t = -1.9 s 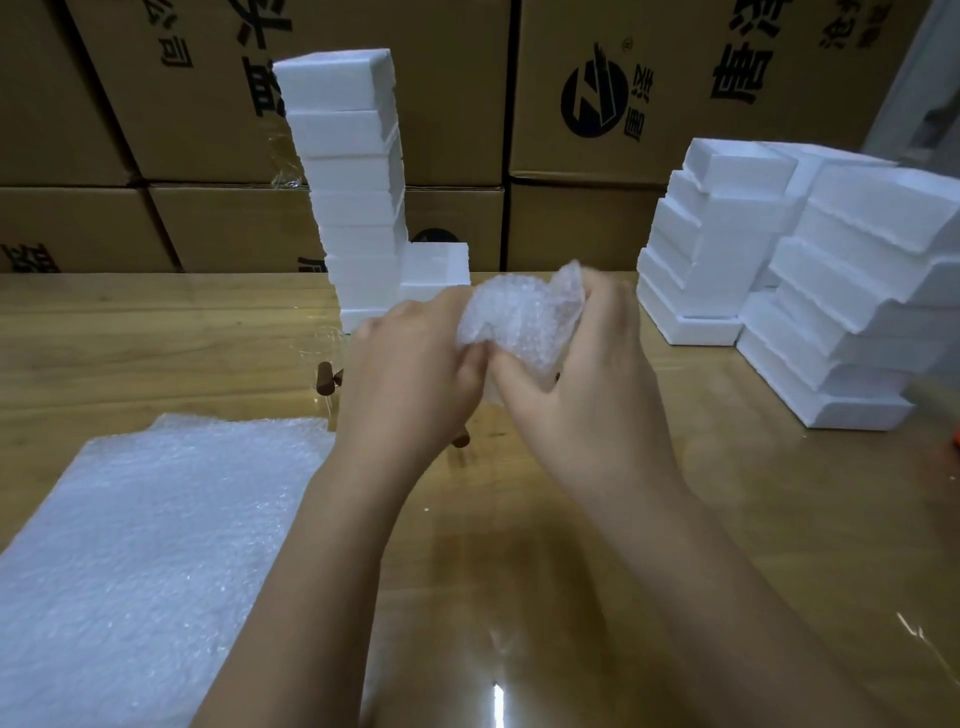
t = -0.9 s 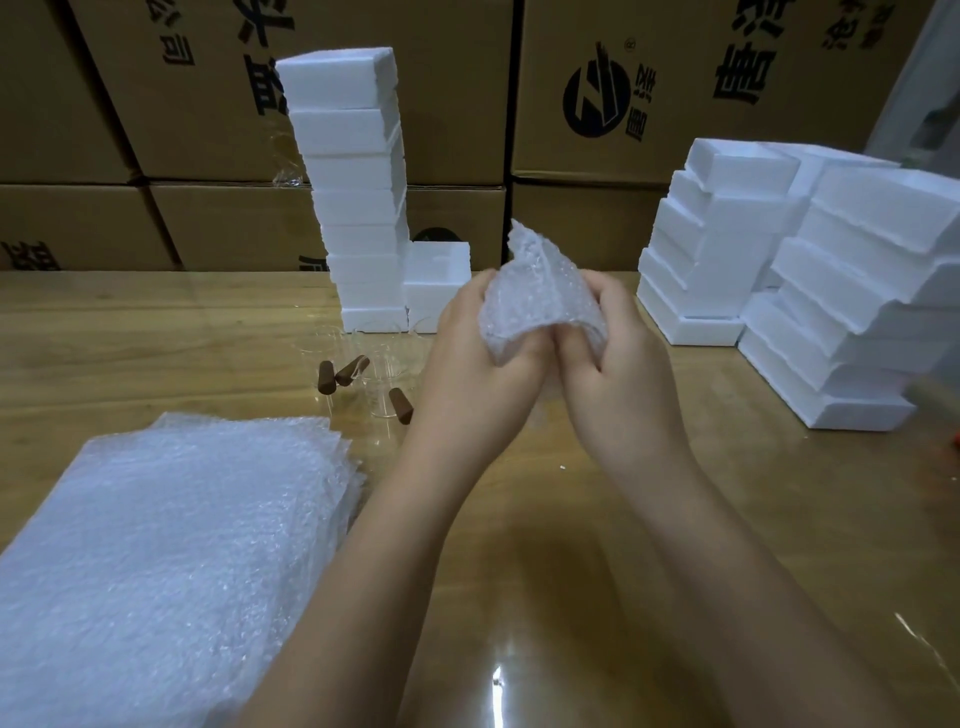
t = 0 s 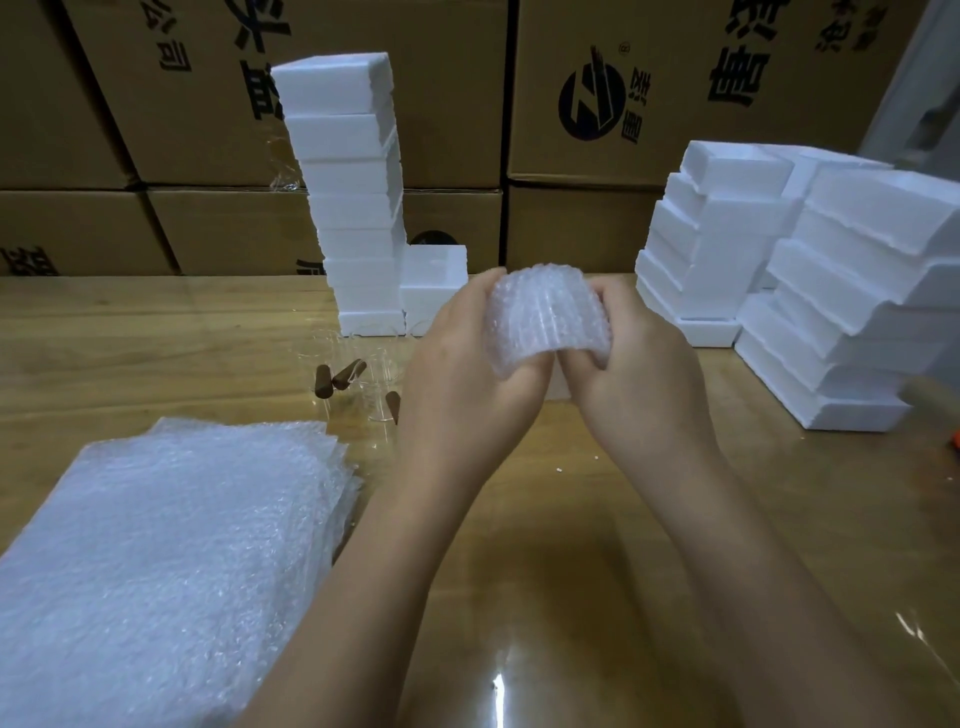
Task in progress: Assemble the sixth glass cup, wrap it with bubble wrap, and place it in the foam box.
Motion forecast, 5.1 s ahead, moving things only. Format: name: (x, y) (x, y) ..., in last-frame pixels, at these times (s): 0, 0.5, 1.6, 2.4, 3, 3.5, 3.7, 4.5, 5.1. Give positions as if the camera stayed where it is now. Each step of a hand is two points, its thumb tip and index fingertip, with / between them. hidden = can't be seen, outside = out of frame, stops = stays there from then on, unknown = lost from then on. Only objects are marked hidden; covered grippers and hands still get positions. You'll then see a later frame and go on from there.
bubble-wrapped glass cup: (547, 315) (536, 332) (499, 363) (506, 449) (400, 444) (431, 448) (487, 481) (476, 559) (480, 560)
white foam box base: (888, 210) (888, 210) (888, 210) (888, 210) (864, 158) (538, 577) outside stops
left hand: (539, 342)/(528, 269) (543, 340)/(527, 299) (576, 415)/(564, 318) (549, 457)/(521, 402) (350, 430)/(375, 384) (415, 426)/(408, 397) (492, 466)/(470, 427) (393, 463)/(456, 451) (456, 503)/(474, 497)
right hand: (555, 329)/(558, 288) (553, 323)/(559, 326) (520, 378)/(534, 449) (725, 218)/(709, 233) (895, 213)/(901, 199) (627, 581)/(617, 558) (640, 430)/(592, 451) (507, 493)/(528, 532) (482, 521)/(495, 454)

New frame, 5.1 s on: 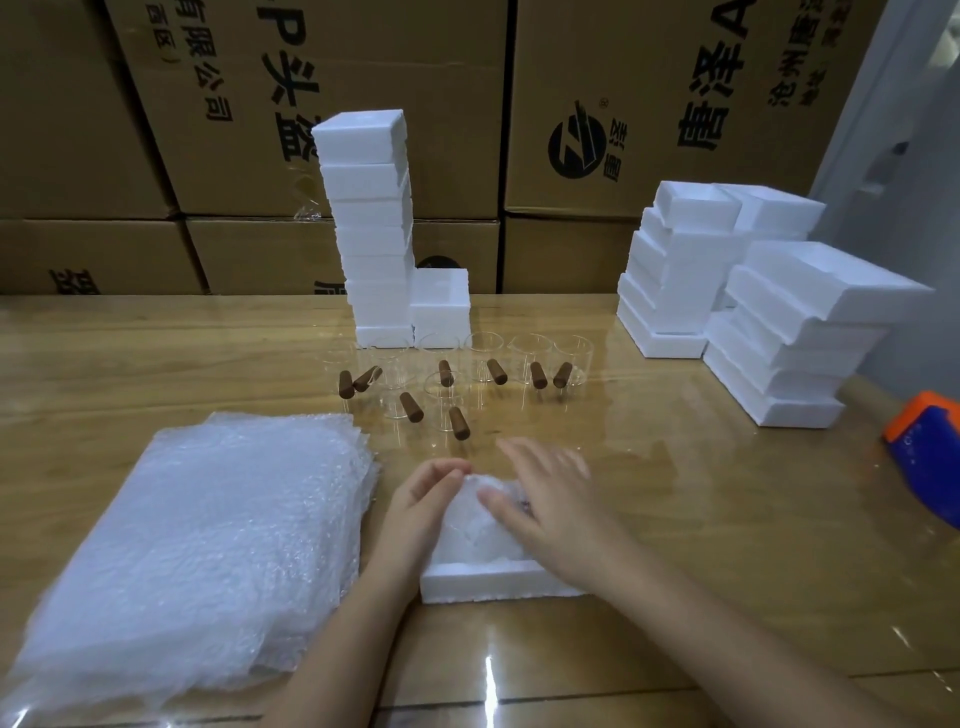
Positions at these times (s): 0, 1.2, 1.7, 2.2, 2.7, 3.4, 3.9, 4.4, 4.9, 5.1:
white foam box base: (504, 567) (504, 567) (504, 567) (504, 567) (504, 567) (517, 578) (527, 576) (517, 523) (508, 470) (494, 448)
white foam box lid: (834, 281) (803, 266) (569, 386) (523, 502) (524, 505) (522, 507) (530, 505) (562, 512) (554, 422) (541, 410)
left hand: (461, 477)/(475, 472) (444, 464)/(470, 465) (411, 452)/(453, 452) (439, 480)/(445, 447) (457, 478)/(461, 447) (453, 478)/(449, 468) (452, 475)/(457, 496) (477, 447)/(480, 434) (478, 433)/(476, 414) (536, 465)/(507, 426)
right hand: (482, 483)/(492, 437) (839, 322)/(856, 251) (652, 429)/(637, 401) (600, 496)/(580, 472) (600, 486)/(591, 468) (587, 492)/(584, 485) (592, 495)/(582, 486) (654, 521)/(604, 471) (608, 482)/(582, 466) (605, 474)/(575, 446)

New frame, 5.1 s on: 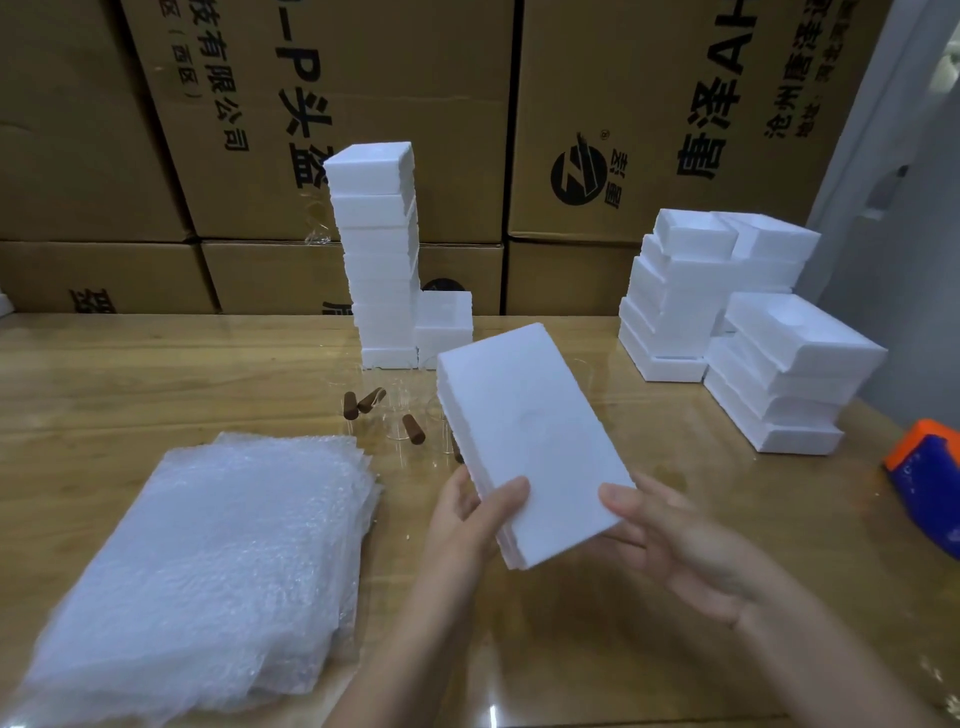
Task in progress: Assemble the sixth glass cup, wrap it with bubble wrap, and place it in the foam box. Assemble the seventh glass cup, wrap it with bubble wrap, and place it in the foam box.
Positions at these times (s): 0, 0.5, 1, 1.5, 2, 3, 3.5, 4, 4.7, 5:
white foam box base: (487, 480) (543, 518) (560, 365) (487, 290) (442, 301) (442, 312) stops
white foam box lid: (535, 441) (542, 429) (576, 311) (497, 252) (447, 267) (444, 277) stops
left hand: (531, 494)/(506, 452) (512, 450)/(519, 447) (561, 512)/(568, 529) (558, 506)/(558, 522) (563, 505)/(554, 522) (561, 498)/(549, 523) (547, 502)/(551, 522) (496, 488)/(512, 506) (465, 468)/(465, 500) (462, 464)/(460, 502)
right hand: (600, 503)/(572, 472) (607, 491)/(579, 471) (615, 345)/(598, 361) (518, 267)/(518, 288) (464, 278)/(467, 296) (467, 282)/(472, 292) (497, 319)/(493, 323) (526, 485)/(511, 493) (454, 464)/(445, 433) (453, 461)/(440, 453)

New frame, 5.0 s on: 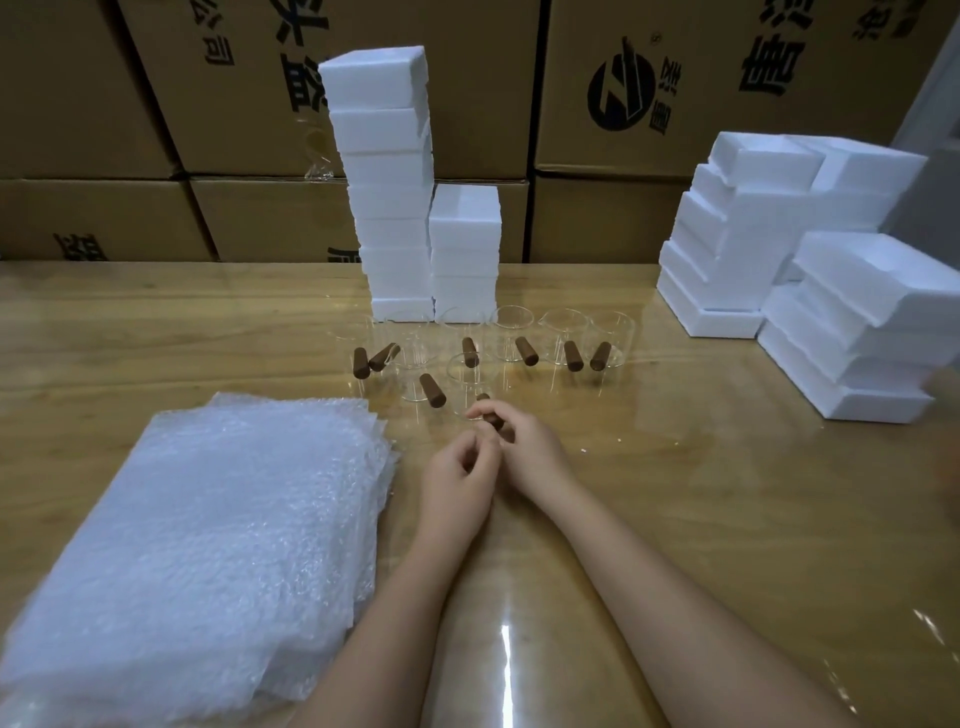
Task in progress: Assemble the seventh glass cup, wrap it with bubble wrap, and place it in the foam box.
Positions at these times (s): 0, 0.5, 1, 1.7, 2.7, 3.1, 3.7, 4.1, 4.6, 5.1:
glass cup with wooden handle: (474, 390) (528, 432) (518, 460) (515, 468) (517, 464) (484, 463) (472, 455) (480, 459) (510, 461) (478, 458)
left hand: (489, 431)/(487, 474) (489, 436)/(486, 467) (492, 406)/(513, 414) (496, 412)/(522, 415) (483, 416)/(519, 428) (463, 415)/(497, 431) (457, 418)/(491, 423) (467, 423)/(522, 429) (500, 431)/(540, 429) (458, 421)/(485, 426)
right hand: (477, 426)/(463, 418) (540, 443)/(553, 470) (564, 429)/(559, 459) (557, 448)/(557, 489) (566, 446)/(571, 495) (521, 465)/(528, 462) (513, 472)/(508, 424) (502, 481)/(483, 435) (505, 467)/(511, 397) (505, 478)/(510, 417)

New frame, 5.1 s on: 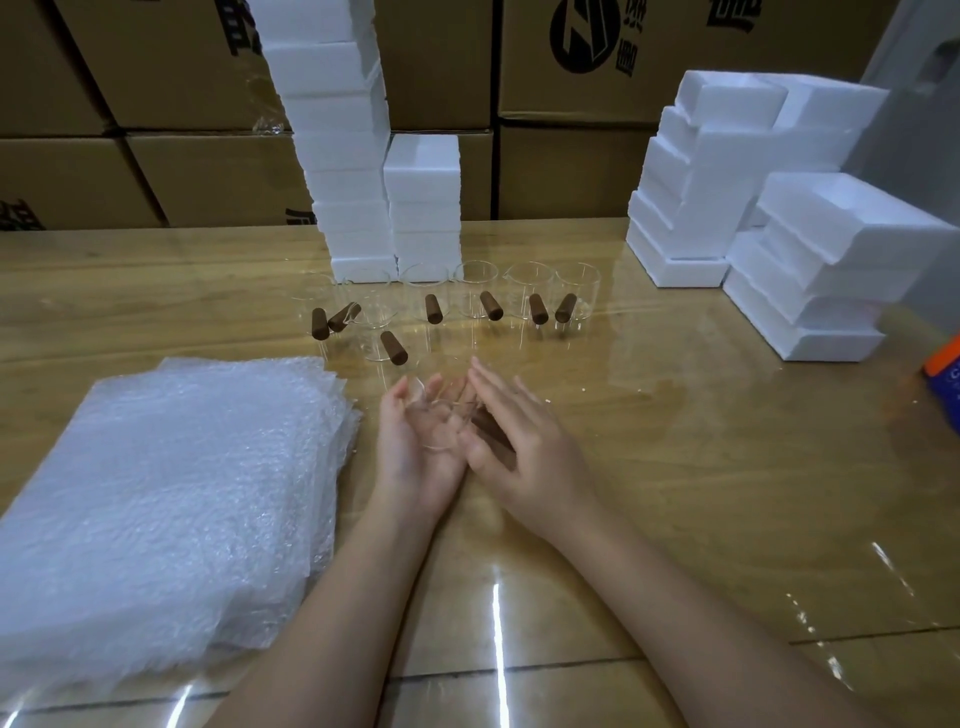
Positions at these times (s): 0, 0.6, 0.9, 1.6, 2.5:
glass cup with wooden handle: (441, 413) (453, 423) (473, 413) (442, 418) (533, 402)
left hand: (418, 376)/(447, 380) (442, 375)/(483, 378) (452, 381)/(490, 381) (425, 376)/(466, 384) (535, 410)/(506, 357)
right hand: (462, 428)/(469, 367) (447, 439)/(446, 374) (462, 419)/(471, 346) (437, 454)/(438, 385) (555, 361)/(545, 363)

